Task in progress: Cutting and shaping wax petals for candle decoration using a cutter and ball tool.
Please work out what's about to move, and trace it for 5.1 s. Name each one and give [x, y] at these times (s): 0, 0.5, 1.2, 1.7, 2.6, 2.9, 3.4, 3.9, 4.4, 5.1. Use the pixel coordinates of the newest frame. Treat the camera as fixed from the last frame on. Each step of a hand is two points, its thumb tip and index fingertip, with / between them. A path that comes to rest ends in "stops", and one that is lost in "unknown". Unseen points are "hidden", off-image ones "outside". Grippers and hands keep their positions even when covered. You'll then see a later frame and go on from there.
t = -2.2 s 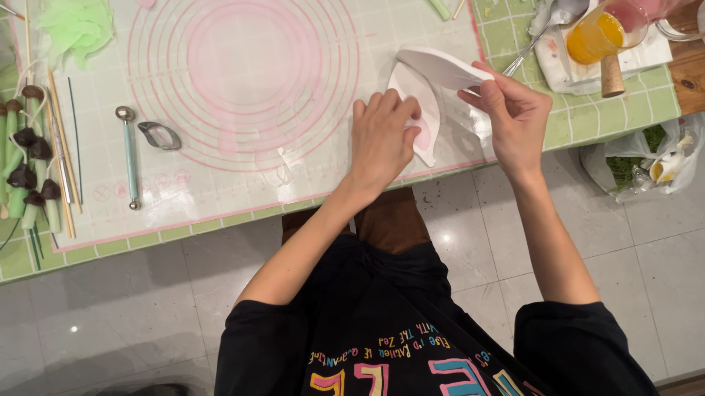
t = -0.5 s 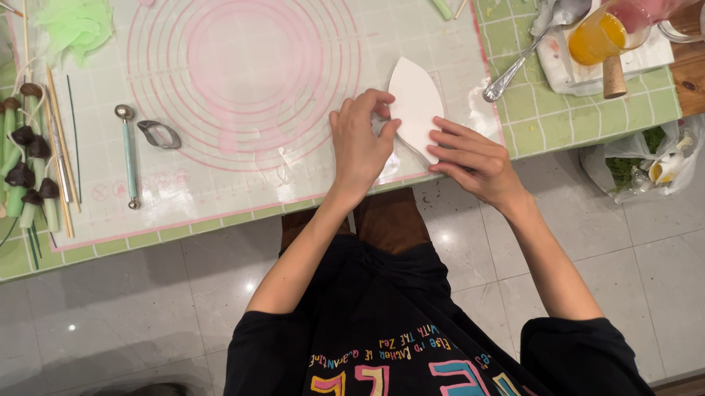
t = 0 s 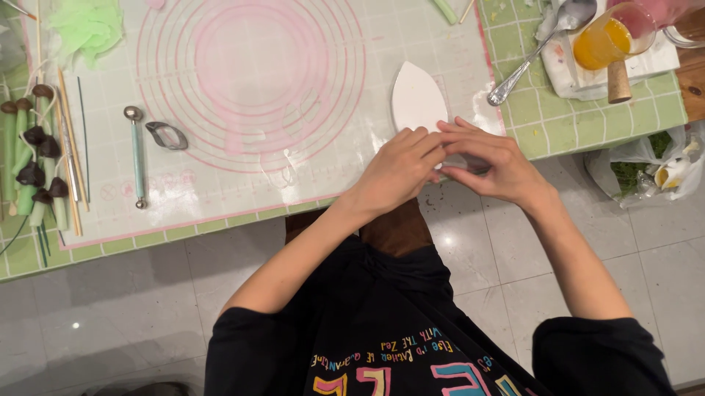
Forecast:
white leaf-shaped silicone mold half: [420, 110] [422, 106] [418, 107] [418, 95] [423, 104] stops
white leaf-shaped silicone mold half: hidden hidden hidden [429, 132] [420, 140] [421, 141] [415, 136] stops
left hand: [439, 181]/[440, 161] [440, 159]/[442, 148] [415, 158]/[429, 143] [429, 142]/[426, 124] [410, 141]/[414, 130] [398, 135]/[407, 130] [394, 129]/[402, 124] [400, 122]/[404, 121] [395, 123]/[401, 120] [398, 129]/[405, 127]
right hand: [448, 171]/[444, 150] [444, 154]/[442, 141] [450, 158]/[443, 128] [439, 136]/[429, 126] [439, 139]/[427, 128] [436, 140]/[427, 127] [433, 132]/[426, 118] [438, 128]/[427, 116] [434, 131]/[425, 115] [446, 129]/[427, 116]

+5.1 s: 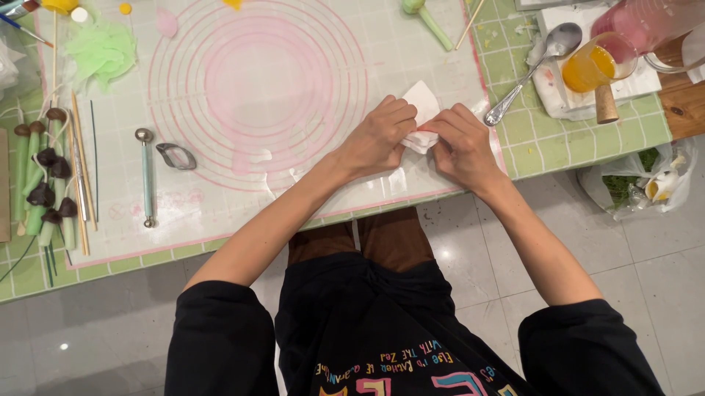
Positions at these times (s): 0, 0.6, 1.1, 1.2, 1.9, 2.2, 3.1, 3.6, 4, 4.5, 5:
white leaf-shaped silicone mold half: [423, 113] [422, 113] [421, 90] [417, 89] [412, 93] [413, 98] [431, 93] stops
white leaf-shaped silicone mold half: [418, 145] [424, 149] [428, 123] [431, 122] [432, 128] [428, 138] stops
pink wax petal: hidden hidden [420, 135] [420, 135] [421, 132] [441, 127] [418, 131] [405, 132] [412, 131] stops
teal-handled metal ball tool: [146, 178] [146, 178] [146, 178] [146, 178] [146, 178] [146, 178] [146, 178] [290, 136] [384, 143] [385, 132] [383, 138]
left hand: [397, 140]/[404, 137] [423, 168]/[413, 139] [391, 117]/[399, 122] [394, 130]/[408, 127] [414, 143]/[410, 138] [431, 133]/[424, 132] [153, 166]/[126, 159] [294, 147]/[285, 140] [383, 147]/[374, 150] [379, 137]/[383, 146] [384, 141]/[372, 149]
right hand: [443, 139]/[424, 127] [438, 143]/[427, 120] [432, 147]/[472, 85] [426, 156]/[468, 86] [429, 161]/[462, 100] [440, 163]/[454, 123] [471, 69]/[398, 46] [454, 68]/[384, 49] [470, 74]/[401, 47] [472, 74]/[406, 51] [470, 86]/[416, 57]

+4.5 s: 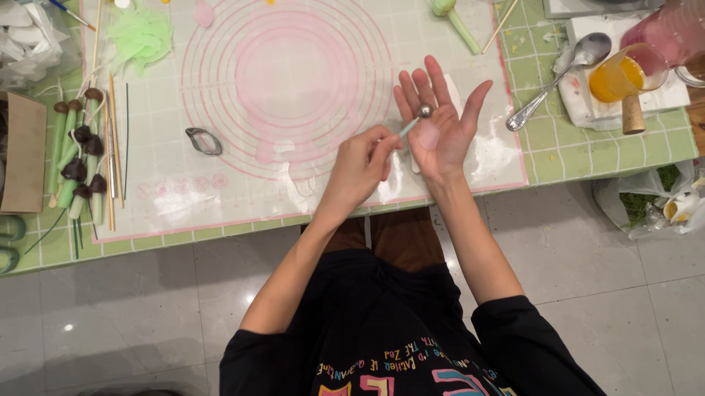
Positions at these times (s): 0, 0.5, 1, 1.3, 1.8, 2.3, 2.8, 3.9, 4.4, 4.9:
pink wax petal: [426, 135] [431, 135] [428, 134] [433, 126] [431, 129] [431, 127] [433, 126] [360, 138] [333, 130] [343, 139]
teal-handled metal ball tool: [401, 134] [399, 140] [396, 146] [398, 143] [399, 143] [402, 141] [415, 160] [166, 167] stops
left hand: [394, 139]/[398, 149] [399, 144]/[386, 151] [397, 152]/[386, 151] [396, 144]/[388, 150] [402, 145]/[391, 145] [404, 145]/[396, 143] [412, 164]/[409, 165] [260, 139]/[255, 133] [319, 120]/[310, 125] [330, 135]/[331, 124]
right hand: [491, 84]/[428, 58] [488, 96]/[437, 65] [500, 88]/[434, 63] [495, 90]/[437, 63] [462, 84]/[435, 62] [486, 82]/[426, 61] [490, 83]/[428, 60] [395, 77]/[332, 58] [348, 105]/[315, 96] [349, 132]/[333, 138]

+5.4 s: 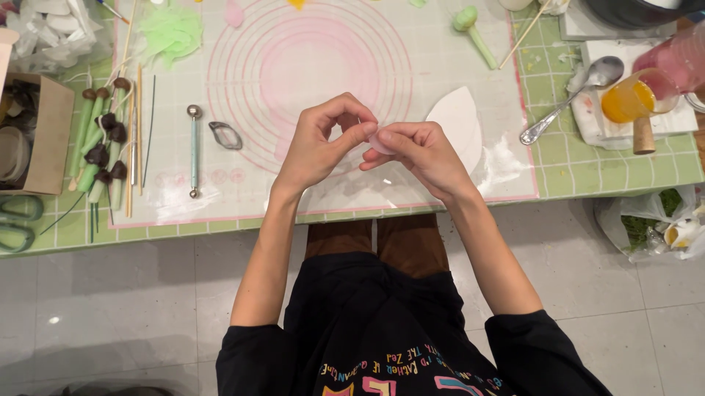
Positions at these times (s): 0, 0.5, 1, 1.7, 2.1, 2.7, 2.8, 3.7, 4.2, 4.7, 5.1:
pink wax petal: [380, 141] [389, 135] [393, 118] [393, 123] [392, 123] [386, 120] [377, 114] [211, 48] stops
metal petal cutter: [226, 135] [226, 135] [226, 135] [226, 135] [226, 135] [226, 135] [226, 135] [226, 135] [215, 137] [294, 129] [311, 123]
left hand: [373, 127]/[372, 126] [378, 121]/[380, 118] [381, 117]/[380, 108] [386, 123]/[380, 124] [386, 123]/[380, 124] [386, 122]/[379, 125] [376, 118]/[371, 117] [220, 128]/[196, 115] [231, 153]/[200, 120] [299, 151]/[297, 108] [314, 145]/[311, 104]
right hand: [386, 133]/[369, 138] [395, 133]/[378, 135] [398, 120]/[386, 112] [407, 120]/[404, 108] [405, 121]/[404, 113] [409, 116]/[405, 109] [410, 115]/[407, 108] [459, 77]/[457, 81] [438, 83]/[446, 57] [368, 122]/[366, 98] [340, 138]/[334, 107]

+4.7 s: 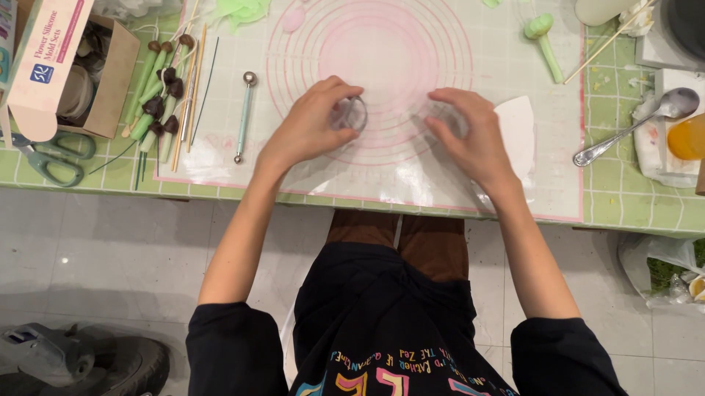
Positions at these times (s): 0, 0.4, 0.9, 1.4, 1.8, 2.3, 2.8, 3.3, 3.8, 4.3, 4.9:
metal petal cutter: [351, 113] [368, 111] [401, 79] [420, 79] [422, 80] [421, 80] [422, 81] [418, 78] [422, 79] [419, 86] [427, 84]
left hand: [354, 136]/[362, 92] [368, 133]/[375, 91] [397, 97]/[409, 56] [416, 98]/[427, 62] [425, 94]/[431, 50] [420, 100]/[426, 64] [421, 101]/[426, 67] [416, 101]/[417, 64] [415, 98]/[422, 62] [418, 93]/[429, 64] [425, 85]/[438, 64]
right hand: [430, 120]/[434, 95] [396, 130]/[398, 99] [462, 92]/[457, 68] [448, 93]/[442, 70] [432, 91]/[434, 62] [427, 99]/[429, 71] [430, 103]/[432, 75] [432, 99]/[445, 59] [454, 83]/[447, 56] [456, 86]/[450, 54] [433, 101]/[435, 59]

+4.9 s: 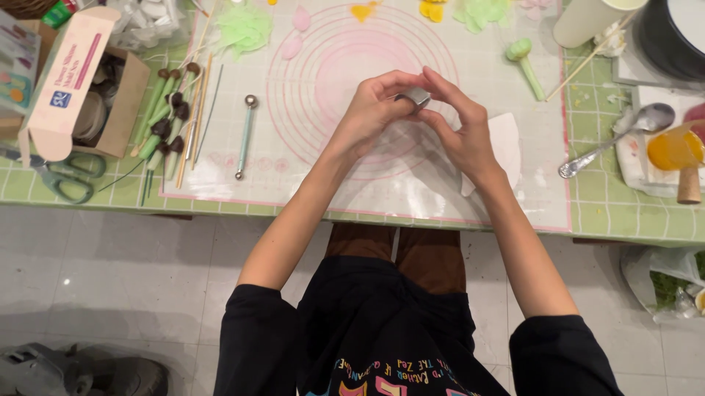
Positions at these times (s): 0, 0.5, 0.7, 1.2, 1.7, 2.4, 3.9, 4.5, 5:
white leaf-shaped silicone mold half: [499, 143] [499, 143] [499, 143] [499, 143] [499, 143] [533, 143] [588, 130] [589, 134] [581, 135]
pink wax petal: hidden [418, 112] [421, 104] [405, 107] [419, 112] [483, 143] [500, 189] [508, 189] [508, 189]
metal petal cutter: [415, 100] [414, 114] [413, 112] [381, 118] [284, 134] [275, 131] stops
left hand: [414, 101]/[425, 83] [416, 113]/[427, 106] [417, 112]/[427, 106] [383, 105]/[394, 93] [278, 122]/[281, 99] [475, 134]/[473, 132] [503, 184]/[495, 179] [497, 186]/[503, 172] [493, 185]/[498, 183]
right hand: [421, 115]/[421, 78] [416, 127]/[412, 98] [423, 116]/[421, 90] [426, 108]/[416, 106] [442, 117]/[431, 112] [465, 209]/[478, 171] [573, 148]/[562, 138] [569, 154]/[557, 144] [561, 160]/[552, 149]

